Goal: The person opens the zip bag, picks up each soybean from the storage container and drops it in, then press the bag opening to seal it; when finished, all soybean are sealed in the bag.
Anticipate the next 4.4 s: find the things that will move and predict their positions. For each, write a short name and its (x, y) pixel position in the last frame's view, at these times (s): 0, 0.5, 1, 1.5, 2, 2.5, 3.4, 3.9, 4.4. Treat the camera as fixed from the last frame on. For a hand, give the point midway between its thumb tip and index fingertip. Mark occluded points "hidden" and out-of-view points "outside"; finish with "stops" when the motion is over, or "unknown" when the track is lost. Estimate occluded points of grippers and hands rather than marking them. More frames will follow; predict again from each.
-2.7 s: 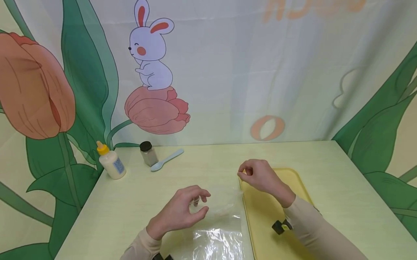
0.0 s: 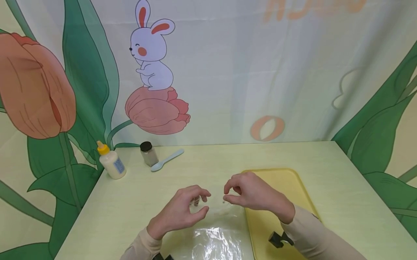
right hand: (224, 191) (226, 184) (230, 173) (234, 168) (238, 167) (241, 168) (243, 172) stops

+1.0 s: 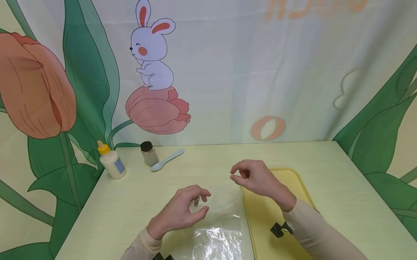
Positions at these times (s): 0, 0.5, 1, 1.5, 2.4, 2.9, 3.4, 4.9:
right hand: (230, 173) (235, 168) (238, 167) (242, 168) (244, 172) stops

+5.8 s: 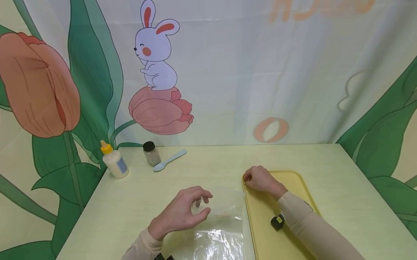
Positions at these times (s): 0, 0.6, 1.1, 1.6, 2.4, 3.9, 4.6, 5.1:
soybean: (244, 179) (245, 183) (247, 179) (244, 177) (229, 203) hidden hidden hidden
right hand: (243, 178) (244, 181) (244, 176) (242, 175) (232, 188) (239, 178) (244, 183) (244, 187)

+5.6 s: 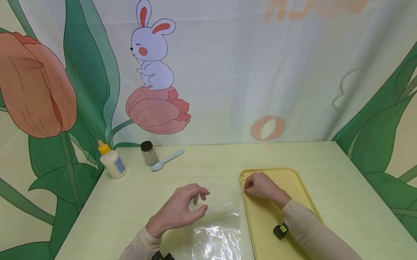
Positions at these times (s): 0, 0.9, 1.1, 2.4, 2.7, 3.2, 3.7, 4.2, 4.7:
soybean: (246, 190) (245, 185) (244, 184) (234, 184) (228, 188) hidden hidden hidden hidden
right hand: (243, 186) (243, 182) (243, 181) (233, 182) (228, 185) (229, 184) (234, 176) (238, 172) (240, 172)

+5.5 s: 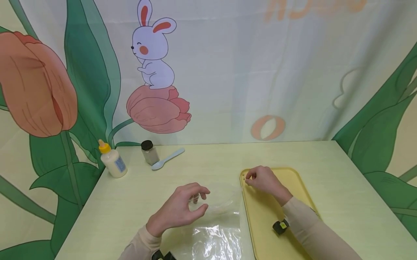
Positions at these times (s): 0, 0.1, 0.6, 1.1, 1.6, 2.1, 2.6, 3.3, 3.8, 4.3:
soybean: (249, 185) (249, 185) (249, 184) (249, 184) (248, 181) (246, 176) (242, 177) (232, 187) hidden hidden
right hand: (244, 177) (244, 178) (246, 179) (246, 180) (246, 178) (243, 174) (240, 175) (231, 184) (230, 183) (234, 176)

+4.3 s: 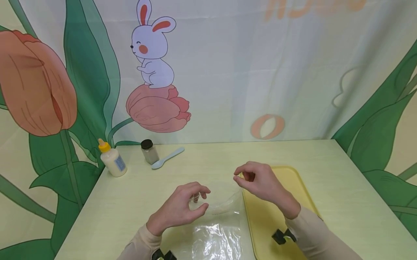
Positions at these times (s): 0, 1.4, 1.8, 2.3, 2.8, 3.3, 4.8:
soybean: hidden (243, 174) (243, 174) (243, 174) (244, 174) (243, 172) (230, 184)
right hand: (233, 175) (239, 171) (240, 172) (241, 174) (241, 173) (240, 170) (230, 182)

